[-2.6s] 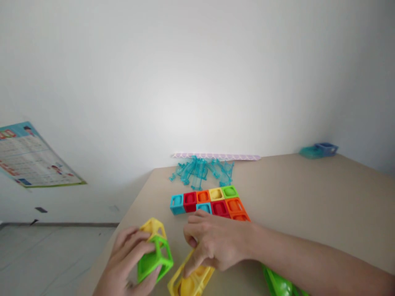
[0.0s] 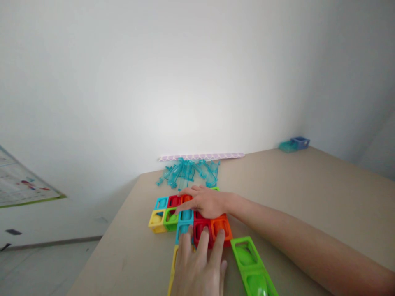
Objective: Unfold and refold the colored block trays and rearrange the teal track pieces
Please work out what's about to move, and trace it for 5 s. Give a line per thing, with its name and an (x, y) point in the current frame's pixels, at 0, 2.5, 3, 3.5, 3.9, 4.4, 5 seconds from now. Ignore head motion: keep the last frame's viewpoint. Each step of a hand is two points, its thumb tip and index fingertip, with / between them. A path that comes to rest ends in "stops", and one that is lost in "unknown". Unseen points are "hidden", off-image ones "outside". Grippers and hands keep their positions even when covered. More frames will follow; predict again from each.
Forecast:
yellow block cube: (175, 257) hidden (152, 263) (151, 260) (144, 261) stops
yellow block cube: (171, 284) hidden outside (187, 248) (213, 217) (215, 223) (211, 227)
green block cube: (246, 253) (246, 253) (246, 253) (246, 253) (196, 241) stops
green block cube: (259, 284) (259, 284) (259, 284) (234, 270) (217, 261) (219, 254) outside
blue block cube: (184, 234) (144, 239) stops
red block cube: (202, 233) (149, 239) stops
orange block cube: (222, 230) (177, 231) stops
right hand: (193, 211)/(175, 212) (194, 208)/(175, 212) outside unknown

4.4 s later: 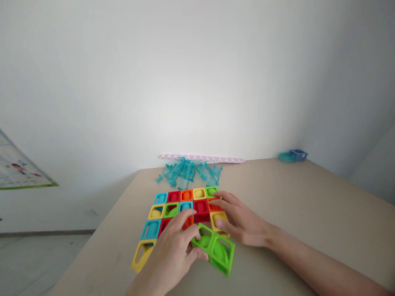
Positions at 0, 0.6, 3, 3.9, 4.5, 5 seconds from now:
yellow block cube: (144, 256) (144, 256) (174, 275) (179, 259) (174, 276) (174, 276)
yellow block cube: (220, 223) (215, 243) stops
green block cube: (204, 238) (206, 237) (194, 229) (192, 241) stops
green block cube: (222, 253) (211, 295) (196, 255) (195, 271) stops
left hand: (199, 248)/(198, 243) (187, 236)/(200, 240) (173, 271)/(178, 261) (178, 246)/(184, 223) (175, 264)/(182, 239) (143, 181)/(145, 184)
right hand: (218, 225)/(210, 206) outside (198, 272)/(184, 232) (215, 187)/(211, 178) (222, 182)/(212, 168) (225, 181)/(218, 176)

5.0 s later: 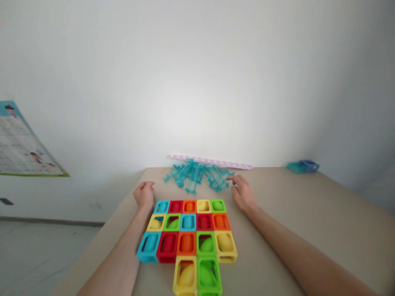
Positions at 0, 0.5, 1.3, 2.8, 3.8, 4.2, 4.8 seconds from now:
left hand: (153, 178)/(154, 182) (171, 186)/(172, 191) (161, 185)/(163, 189) (182, 202)/(181, 206) (179, 201)/(178, 207) (186, 205)/(184, 207) (188, 206)/(180, 204)
right hand: (233, 186)/(226, 180) (214, 207)/(210, 204) (218, 199)/(211, 193) (211, 211)/(203, 200) (211, 207)/(206, 201) (211, 210)/(204, 202) (206, 211)/(202, 204)

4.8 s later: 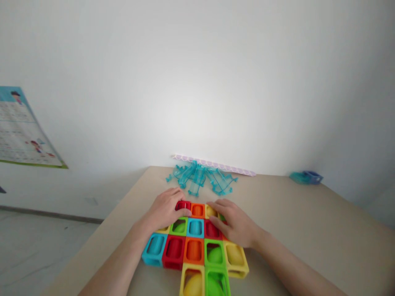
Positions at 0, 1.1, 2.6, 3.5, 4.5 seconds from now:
red block cube: (183, 207) hidden (187, 203) (186, 195) (189, 204)
orange block cube: (197, 210) (198, 212) (194, 217) (185, 214) hidden
yellow block cube: (211, 211) (212, 212) hidden (200, 215) (200, 213)
green block cube: (222, 217) (224, 215) (229, 215) (213, 217) (214, 214)
left hand: (192, 210)/(184, 206) (207, 218)/(210, 209) (186, 188)/(184, 205) (184, 185)/(184, 201) (189, 196)/(188, 205)
right hand: (212, 216)/(206, 208) (212, 215)/(209, 211) (185, 198)/(189, 201) (204, 213)/(199, 216) (218, 246)/(219, 229)

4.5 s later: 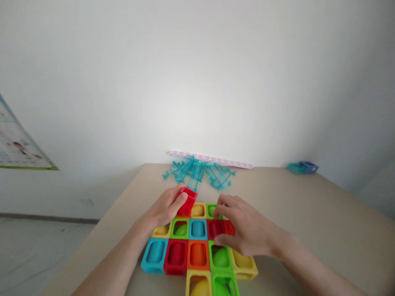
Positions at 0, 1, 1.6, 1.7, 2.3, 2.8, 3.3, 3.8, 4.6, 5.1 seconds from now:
red block cube: (187, 201) (187, 216) (187, 215) (187, 215) (186, 216) (187, 216) (186, 215) (185, 214) (184, 210) (183, 204)
red block cube: (216, 229) (216, 229) (216, 229) (216, 229) (213, 227) (213, 227) (214, 227) (210, 216) (203, 208) (197, 199)
left hand: (187, 193)/(186, 202) (189, 211)/(194, 217) (190, 207)/(195, 214) (190, 207)/(195, 214) (189, 210)/(193, 216) (189, 209)/(194, 213) (189, 209)/(192, 215) (190, 213)/(191, 213) (196, 222)/(197, 202) (193, 209)/(188, 200)
right hand: (218, 241)/(219, 224) (218, 210)/(214, 214) (212, 234)/(218, 234) (212, 237)/(217, 237) (210, 237)/(218, 232) (209, 234)/(222, 236) (212, 225)/(227, 231) (215, 210)/(221, 221) (207, 220)/(203, 209) (197, 232)/(199, 227)

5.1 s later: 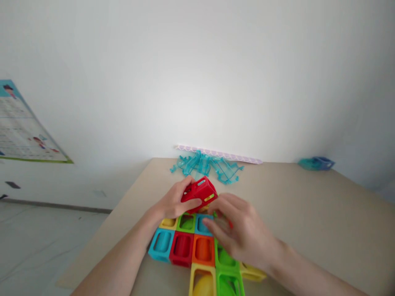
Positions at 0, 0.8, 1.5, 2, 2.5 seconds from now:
blue block cube: (162, 244) (162, 244) (162, 244) (159, 250) (181, 238)
red block cube: (182, 248) (177, 253) (183, 246) (178, 244) (192, 216)
red block cube: (206, 191) (205, 190) (202, 181) (205, 183) (193, 172)
left hand: (202, 201)/(197, 192) (202, 201)/(197, 190) (198, 188)/(196, 186) (202, 193)/(197, 187) (191, 177)/(189, 180)
right hand: (206, 222)/(208, 217) (179, 251)/(185, 255) (182, 236)/(186, 244) (184, 246)/(184, 253) (193, 205)/(196, 216)

